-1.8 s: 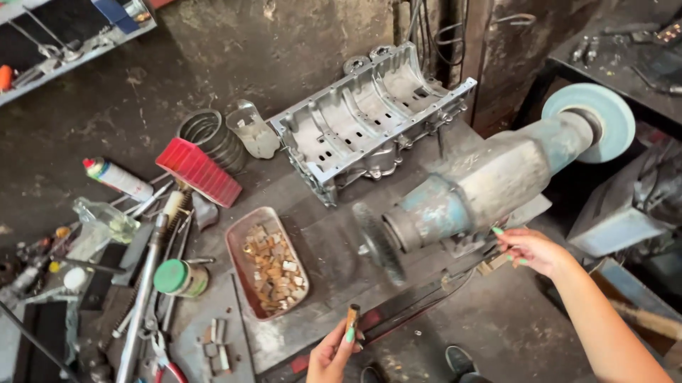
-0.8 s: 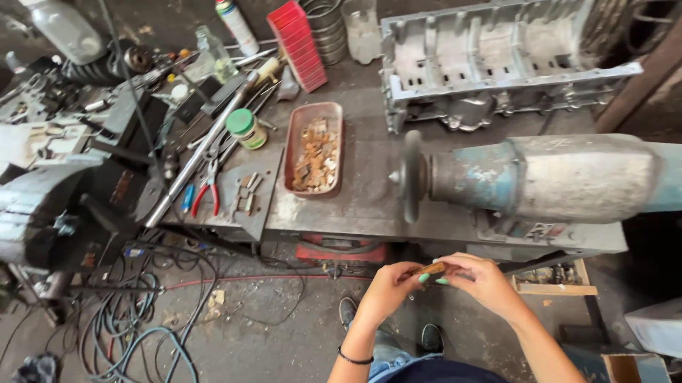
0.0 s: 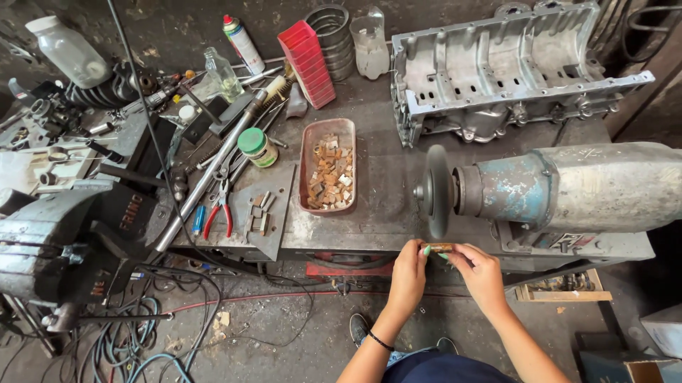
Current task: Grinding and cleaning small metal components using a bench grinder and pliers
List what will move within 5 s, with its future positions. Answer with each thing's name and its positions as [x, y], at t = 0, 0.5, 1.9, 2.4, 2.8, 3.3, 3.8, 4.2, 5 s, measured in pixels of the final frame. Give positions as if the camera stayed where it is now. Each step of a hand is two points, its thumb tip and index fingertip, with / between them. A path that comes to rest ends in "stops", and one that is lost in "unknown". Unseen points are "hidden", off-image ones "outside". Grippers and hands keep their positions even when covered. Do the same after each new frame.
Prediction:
right hand: [446, 254]/[448, 246] [449, 246]/[453, 240] [443, 248]/[443, 244] [447, 251]/[448, 241] [448, 246]/[451, 237] [450, 246]/[452, 237] [446, 247]/[447, 241] [446, 246]/[447, 240] [430, 255]/[431, 251]

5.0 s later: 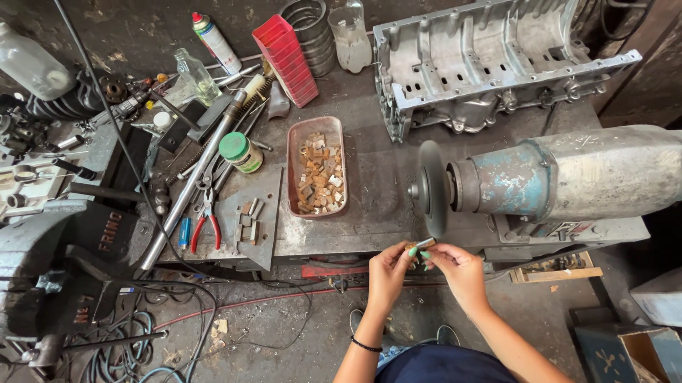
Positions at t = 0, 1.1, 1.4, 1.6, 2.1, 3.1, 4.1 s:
small rusty metal piece: [422, 245] [433, 240] [434, 237] [433, 239] [430, 238] [426, 240] [432, 240]
left hand: [412, 249]/[412, 242] [428, 244]/[424, 236] stops
right hand: [428, 253]/[428, 249] [446, 244]/[448, 236] [443, 240]/[445, 234] [442, 241]/[443, 235] [440, 242]/[441, 238] [436, 242]/[436, 242] [444, 246]/[445, 238]

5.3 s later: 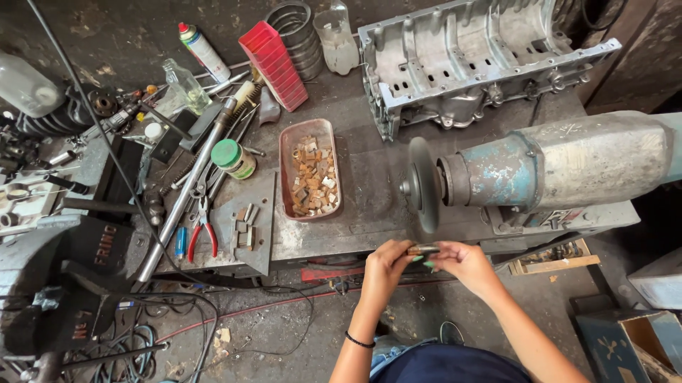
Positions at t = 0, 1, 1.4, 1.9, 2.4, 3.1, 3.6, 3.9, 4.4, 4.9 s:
small rusty metal piece: [423, 250] [445, 250] [436, 247] [429, 239] [417, 245] [422, 273] [426, 243] stops
left hand: [415, 256]/[414, 243] [429, 262]/[437, 251] [396, 275]/[404, 274] [379, 286]/[386, 284] [373, 275]/[383, 278] [420, 280]/[430, 269] [413, 236]/[408, 253] [414, 235]/[413, 247] stops
right hand: [434, 263]/[433, 247] [440, 269]/[434, 255] [427, 257]/[423, 248] [421, 247]/[416, 239] [405, 259]/[404, 247] [437, 281]/[436, 265] [440, 248]/[440, 240] [439, 250]/[444, 236] [437, 240]/[435, 239] [437, 242]/[436, 239]

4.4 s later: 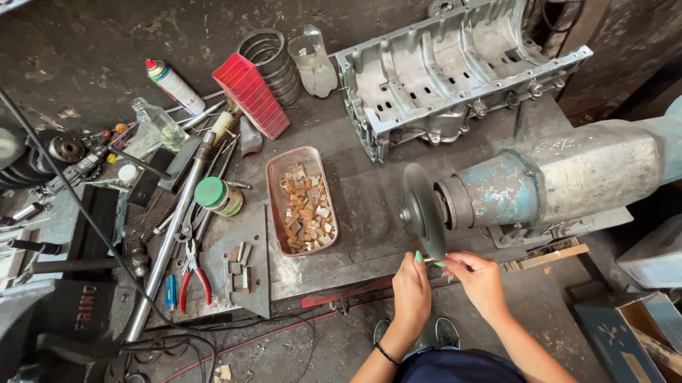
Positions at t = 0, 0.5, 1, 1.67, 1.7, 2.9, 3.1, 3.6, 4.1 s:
small rusty metal piece: [433, 261] [433, 261] [432, 263] [436, 267] [437, 266] [439, 259] [440, 262] [435, 294] [441, 270]
left hand: [417, 258]/[420, 272] [417, 258]/[420, 273] [414, 261]/[418, 276] [418, 267]/[421, 277] [420, 267]/[423, 275] [427, 264]/[426, 268] [429, 266]/[427, 272] [415, 301]/[419, 284] [423, 274]/[426, 292]
right hand: [444, 262]/[442, 261] [444, 263]/[442, 261] [444, 267]/[443, 265] [446, 275]/[444, 271] [447, 277]/[446, 271] [456, 263]/[455, 250] [456, 265]/[455, 254] [451, 299]/[448, 283] [456, 276]/[455, 262]

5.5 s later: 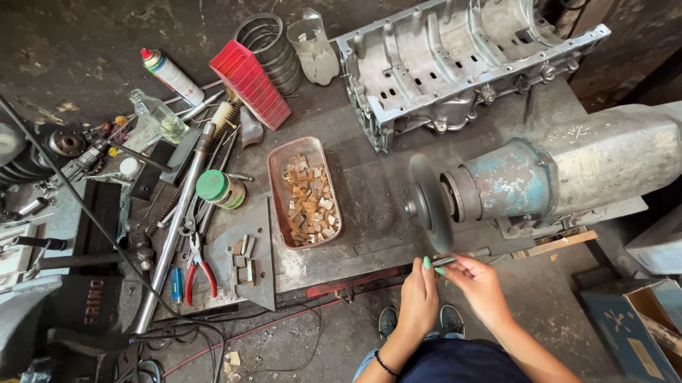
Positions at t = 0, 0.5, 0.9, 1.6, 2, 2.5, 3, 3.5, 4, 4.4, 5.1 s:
left hand: [427, 264]/[431, 279] [424, 257]/[430, 276] [418, 259]/[423, 277] [428, 258]/[433, 264] [421, 257]/[426, 272] [421, 273]/[424, 274] [428, 263]/[430, 262] [418, 259]/[424, 268] [431, 271]/[432, 260] [425, 263]/[428, 255] [419, 262]/[424, 261]
right hand: [443, 271]/[440, 258] [439, 264]/[437, 262] [433, 267]/[429, 261] [440, 264]/[436, 258] [433, 264]/[431, 261] [434, 275]/[430, 265] [439, 265]/[436, 259] [431, 264]/[430, 257] [442, 270]/[438, 262] [437, 263]/[434, 258] [430, 264]/[427, 260]

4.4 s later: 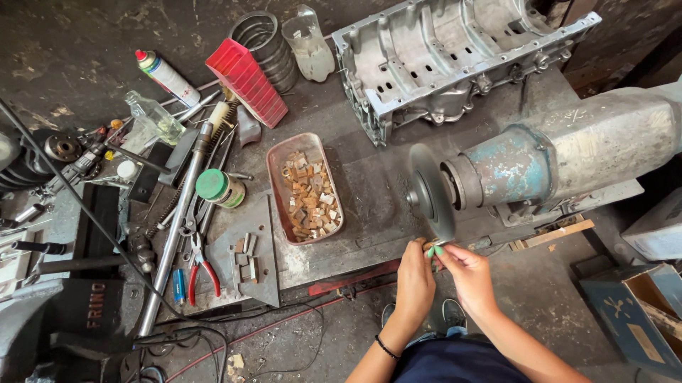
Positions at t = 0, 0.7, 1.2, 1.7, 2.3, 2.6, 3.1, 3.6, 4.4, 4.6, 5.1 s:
left hand: [426, 253]/[429, 245] [421, 252]/[425, 251] [434, 256]/[435, 247] [433, 258]/[429, 251] [434, 247]/[432, 253] [431, 249]/[430, 255] [427, 245]/[430, 259] [424, 244]/[428, 258] [430, 255]/[430, 248] [432, 252]/[432, 245] [422, 247]/[425, 247]
right hand: [438, 253]/[435, 248] [431, 254]/[428, 250] [447, 256]/[443, 250] [461, 250]/[456, 239] [461, 237]/[456, 229] [459, 241]/[455, 232] [453, 249]/[451, 238] [452, 247]/[446, 245] [455, 256]/[452, 242] [456, 247]/[451, 240] [448, 246]/[449, 252]

